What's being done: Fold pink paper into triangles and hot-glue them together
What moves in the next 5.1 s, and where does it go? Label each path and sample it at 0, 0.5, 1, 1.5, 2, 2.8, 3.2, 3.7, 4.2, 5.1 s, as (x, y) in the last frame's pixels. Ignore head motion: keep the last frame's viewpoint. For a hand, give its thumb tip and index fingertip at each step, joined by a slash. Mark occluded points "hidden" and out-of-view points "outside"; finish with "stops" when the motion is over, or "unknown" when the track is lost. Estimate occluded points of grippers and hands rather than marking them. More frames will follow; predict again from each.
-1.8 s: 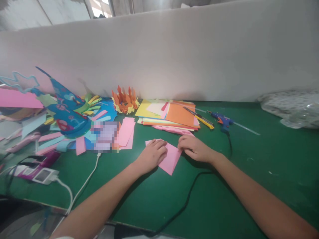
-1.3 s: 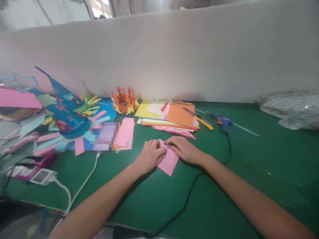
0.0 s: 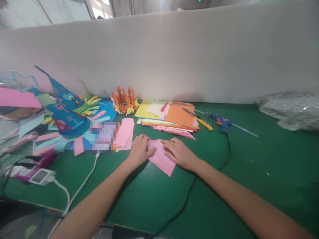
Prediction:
left hand: (154, 148)/(151, 142) (163, 153)/(162, 151) (161, 156)/(164, 156) (162, 160)/(165, 157) (161, 161)/(165, 157) (159, 150)/(163, 151) (157, 149)/(163, 146) (155, 150)/(160, 148) (150, 155)/(156, 150) (148, 155)/(155, 150)
right hand: (165, 152)/(164, 150) (165, 152)/(164, 153) (169, 155)/(163, 152) (168, 156)/(164, 153) (170, 158)/(164, 155) stops

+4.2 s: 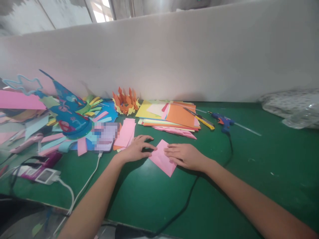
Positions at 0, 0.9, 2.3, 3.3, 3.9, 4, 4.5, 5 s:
left hand: (151, 154)/(157, 150) (149, 155)/(156, 150) (159, 148)/(162, 150) (168, 158)/(167, 151) (168, 159)/(167, 151) (168, 159)/(167, 151) (167, 158)/(166, 151) (168, 159)/(167, 146)
right hand: (171, 158)/(163, 156) (171, 159)/(163, 155) (169, 158)/(164, 154) (174, 142)/(169, 138) (171, 145)/(168, 145) (171, 145)/(169, 146) stops

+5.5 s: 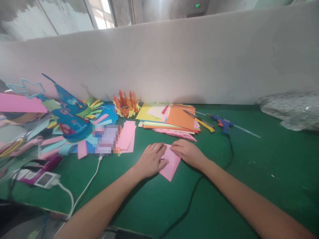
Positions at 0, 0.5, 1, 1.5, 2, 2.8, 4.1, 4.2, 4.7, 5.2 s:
right hand: (174, 149)/(170, 151) (173, 149)/(170, 151) (175, 150)/(170, 150) (176, 149)/(171, 151) (175, 150)/(170, 151) (173, 148)/(166, 146) (182, 144)/(177, 149) (184, 143)/(177, 147) (173, 148)/(169, 144) (170, 149)/(169, 155)

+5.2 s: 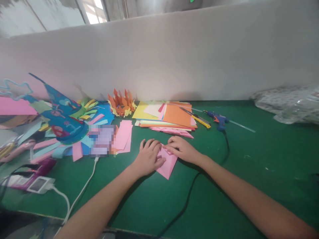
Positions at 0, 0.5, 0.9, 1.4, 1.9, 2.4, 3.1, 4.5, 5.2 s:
left hand: (165, 158)/(164, 148) (165, 159)/(164, 152) (161, 153)/(162, 146) (150, 148)/(150, 142) (148, 146)/(148, 142) (149, 147)/(148, 142) (149, 149)/(151, 151) (151, 153)/(153, 156) (149, 154)/(150, 159)
right hand: (167, 147)/(166, 153) (170, 152)/(168, 150) (169, 147)/(159, 144) (171, 149)/(161, 145) (171, 147)/(161, 143) (167, 149)/(162, 146) (163, 154)/(157, 148) (163, 153)/(157, 145) (163, 151)/(158, 144)

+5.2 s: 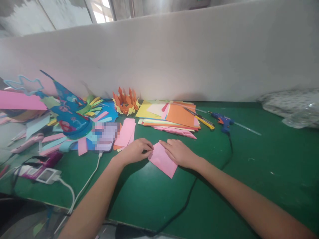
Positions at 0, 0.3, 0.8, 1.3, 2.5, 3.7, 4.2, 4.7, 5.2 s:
folded pink paper square: (163, 158) (163, 158) (163, 159) (163, 158) (164, 159) (166, 160) (166, 153) (166, 149) (164, 145)
left hand: (152, 152)/(152, 157) (152, 152)/(152, 156) (156, 148)/(160, 146) (151, 149)/(149, 153) (162, 152)/(160, 154) (162, 164)/(162, 156) (161, 154)/(156, 148) (161, 148)/(157, 147) (154, 141)/(151, 134)
right hand: (165, 150)/(160, 142) (165, 150)/(160, 142) (165, 149)/(160, 142) (165, 150)/(160, 142) (166, 150)/(162, 139) (170, 147)/(165, 137) (170, 141)/(169, 136) (173, 138)/(174, 146) (173, 142)/(170, 141)

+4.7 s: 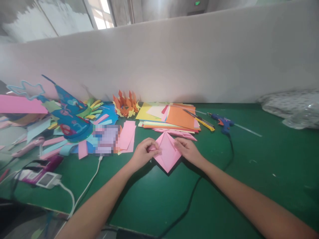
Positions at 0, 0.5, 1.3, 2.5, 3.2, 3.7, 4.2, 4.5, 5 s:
folded pink paper square: (166, 152) (164, 148) (162, 155) (161, 156) (161, 155) (160, 147) stops
left hand: (161, 151)/(158, 149) (154, 144)/(152, 137) (151, 164)/(158, 161) (157, 164)/(159, 143) (155, 169)/(159, 152) (155, 152)/(154, 155) (152, 150)/(150, 148) (151, 152)/(151, 152) (149, 152)/(149, 151)
right hand: (173, 141)/(174, 149) (173, 145)/(170, 144) (178, 153)/(167, 155) (166, 162)/(161, 150) (170, 166)/(164, 152) (170, 150)/(166, 151) (167, 146)/(164, 145) stops

